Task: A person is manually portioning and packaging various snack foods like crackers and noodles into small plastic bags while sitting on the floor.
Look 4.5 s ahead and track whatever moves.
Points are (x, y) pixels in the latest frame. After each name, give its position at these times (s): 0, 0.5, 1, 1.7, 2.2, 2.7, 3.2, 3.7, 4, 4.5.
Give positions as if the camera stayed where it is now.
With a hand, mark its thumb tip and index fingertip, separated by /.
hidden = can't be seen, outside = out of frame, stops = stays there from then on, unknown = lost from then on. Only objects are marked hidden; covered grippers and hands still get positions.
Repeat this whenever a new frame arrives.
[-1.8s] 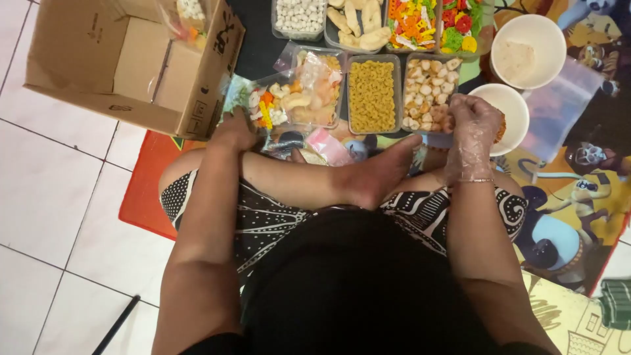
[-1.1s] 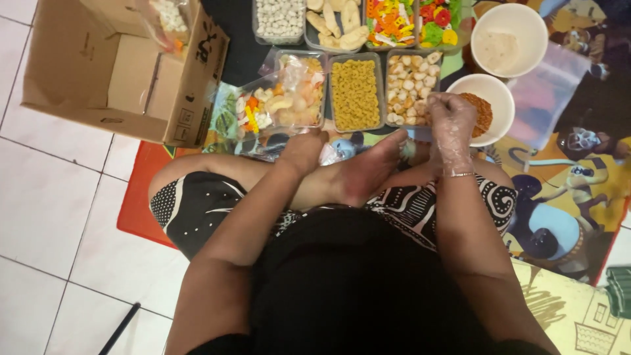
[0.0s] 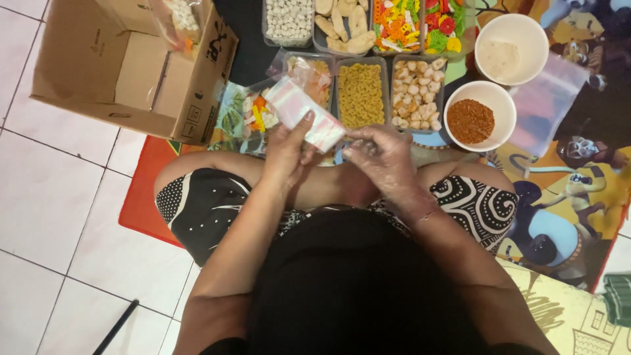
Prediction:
stack of small pink-edged zip bags: (304, 114) (343, 150) (351, 157) (353, 168) (362, 176) (365, 176) (365, 179) (336, 130) (343, 134) (339, 138)
small clear zip bag: hidden hidden hidden hidden hidden (381, 172) (399, 178) (419, 145) (413, 142) (402, 140)
left hand: (310, 113)/(311, 123) (349, 163)/(335, 159) (346, 176)/(336, 168) (352, 188)/(340, 179) (360, 197)/(349, 187) (358, 201)/(345, 190) (359, 206)/(348, 190) (331, 144)/(324, 132) (338, 148)/(327, 138) (341, 154)/(325, 147)
right hand: (340, 156)/(347, 139) (356, 141)/(369, 114) (372, 144)/(368, 141) (370, 169)/(369, 163) (384, 179)/(386, 170) (395, 177)/(379, 161) (424, 160)/(414, 157) (446, 121)/(435, 128) (419, 123)/(418, 128) (403, 121)/(395, 135)

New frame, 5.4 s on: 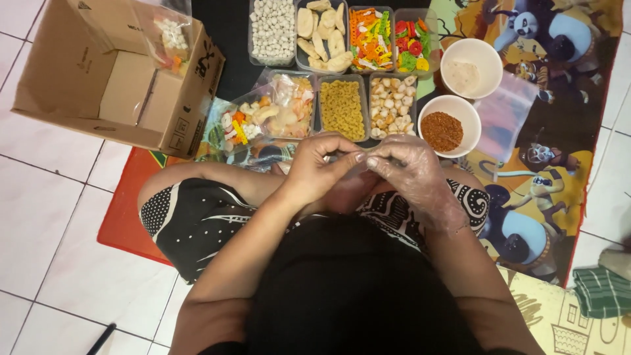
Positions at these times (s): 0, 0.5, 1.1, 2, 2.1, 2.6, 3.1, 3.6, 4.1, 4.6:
small clear zip bag: (359, 160) (365, 153) (353, 145) (357, 150) (359, 137) (358, 161) (364, 163) (353, 161) (353, 164) (356, 170)
left hand: (361, 159)/(361, 155) (365, 151)/(348, 149) (355, 152)/(354, 146) (353, 156)/(352, 158) (355, 152)/(348, 160) (361, 168)/(352, 174) (364, 171)/(358, 156) (362, 167)/(346, 156) (360, 182)/(348, 161) (359, 173)/(356, 167)
right hand: (366, 164)/(368, 164) (368, 149)/(372, 152) (353, 158)/(355, 150) (357, 151)/(362, 152) (359, 152)/(362, 155) (352, 167)/(359, 160) (359, 165)/(368, 165) (361, 168)/(353, 161) (355, 169)/(342, 159) (350, 177)/(352, 184)

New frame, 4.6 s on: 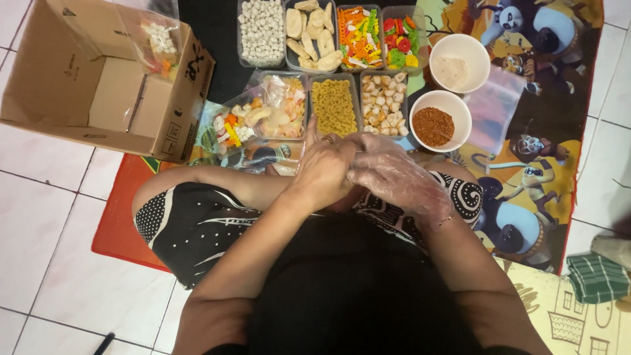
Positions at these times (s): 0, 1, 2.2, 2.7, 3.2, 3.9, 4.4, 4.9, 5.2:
small clear zip bag: (350, 166) (360, 154) (365, 150) (379, 158) (383, 161) (377, 164) stops
clear plastic spoon: hidden (443, 134) (446, 124) (447, 131) (434, 142) (439, 138) (427, 135) (436, 139) (433, 137)
left hand: (353, 168)/(350, 163) (366, 163)/(357, 159) (372, 160)/(364, 155) (388, 164)/(381, 158) (389, 170)/(384, 163) (388, 168)/(381, 167) (388, 172)/(382, 169) (388, 167)/(382, 165) (389, 166)/(384, 163)
right hand: (344, 173)/(346, 180) (453, 130)/(457, 128) (465, 127)/(462, 127) (466, 139)/(458, 129) (436, 140)/(446, 143) (453, 144)/(446, 136) (432, 143)/(432, 147) (446, 141)/(438, 139) (443, 139)/(437, 136)

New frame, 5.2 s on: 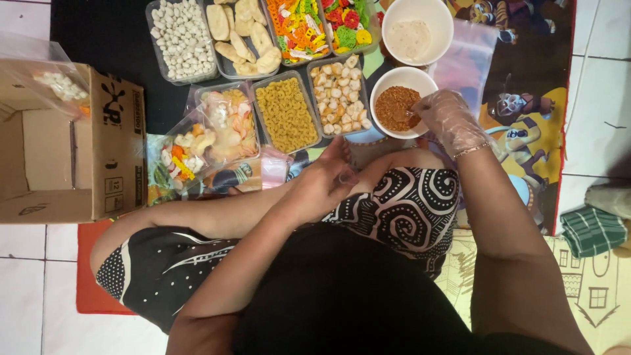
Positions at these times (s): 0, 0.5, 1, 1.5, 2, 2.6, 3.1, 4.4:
small clear zip bag: (343, 180) (343, 178) (344, 177) (343, 180) (345, 172) (375, 134) (377, 132) (419, 113)
clear plastic spoon: (410, 111) (407, 114) (414, 111) (410, 118) (415, 117) (419, 121) (421, 127) (438, 110)
left hand: (356, 184)/(352, 178) (352, 184)/(352, 179) (354, 184)/(352, 178) (351, 188)/(353, 178) (352, 180)/(350, 171) (379, 142)/(373, 138) (381, 142)/(377, 139) (420, 116)/(415, 103)
right hand: (421, 113)/(415, 109) (411, 114)/(411, 114) (422, 109)/(421, 107) (416, 115)/(414, 116) (420, 119)/(414, 114) (432, 129)/(432, 127) (428, 133)/(426, 133) (459, 110)/(451, 113)

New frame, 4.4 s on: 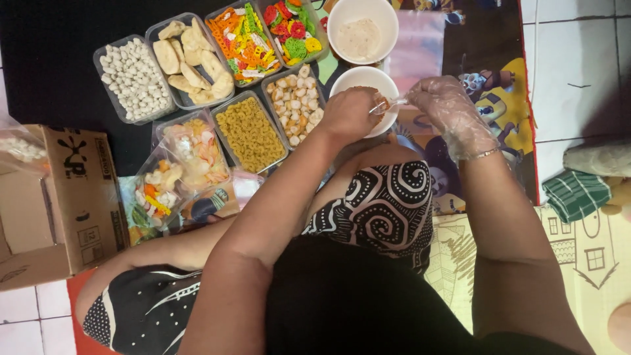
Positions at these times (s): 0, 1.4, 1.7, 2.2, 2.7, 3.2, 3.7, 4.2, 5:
small clear zip bag: (378, 107) (363, 108) (337, 113) (310, 164) (294, 191) (253, 217) (237, 209) (236, 214) (234, 237)
clear plastic spoon: (392, 103) (429, 75) (388, 102) (388, 112) hidden hidden hidden hidden hidden
left hand: (378, 111)/(372, 99) (361, 90)/(369, 79) (342, 133)/(332, 92) (326, 194)/(317, 151) (299, 210)/(289, 177) (272, 244)/(242, 179) (236, 233)/(232, 217) (239, 242)/(231, 204) (227, 240)/(219, 237)
right hand: (412, 99)/(406, 103) (459, 80)/(457, 75) (400, 99)/(394, 97) (396, 108)/(403, 95) (381, 127)/(389, 107) (264, 217)/(276, 213) (244, 201)/(252, 199) (243, 211)/(249, 210) (241, 233)/(245, 225)

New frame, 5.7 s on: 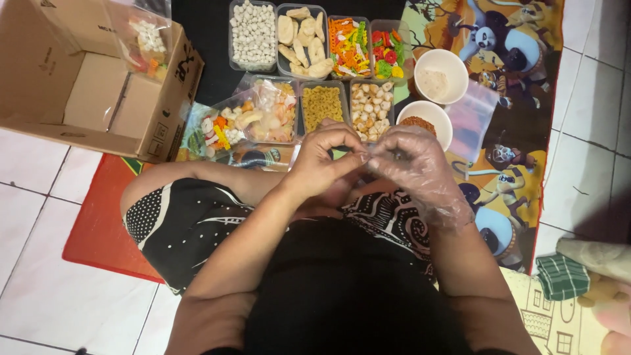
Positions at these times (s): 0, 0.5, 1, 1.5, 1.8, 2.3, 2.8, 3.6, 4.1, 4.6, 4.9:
small clear zip bag: (367, 157) (362, 157) (353, 167) (360, 151) (346, 134) (316, 115) (290, 112) (287, 112) (278, 113) hidden hidden
clear bag of mixed colorful crackers: (228, 127) (228, 127) (228, 127) (228, 127) (228, 127) (228, 127) (228, 127) (228, 127) (228, 127) (246, 132) (254, 132)
left hand: (368, 158)/(363, 157) (362, 159)/(358, 156) (353, 165)/(351, 163) (265, 160)/(243, 91) (268, 161)/(248, 97) (271, 155)/(251, 99) (279, 148)/(256, 98) (289, 124)/(274, 106) (285, 124)/(268, 99) (254, 145)/(236, 138) (249, 134)/(227, 130)
right hand: (371, 161)/(372, 157) (364, 163)/(365, 165) (351, 174)/(354, 172) (363, 148)/(366, 151) (344, 128)/(346, 128) (312, 108)/(315, 112) (290, 106)/(292, 103) (289, 94)/(290, 95) (274, 118)/(274, 117) stops

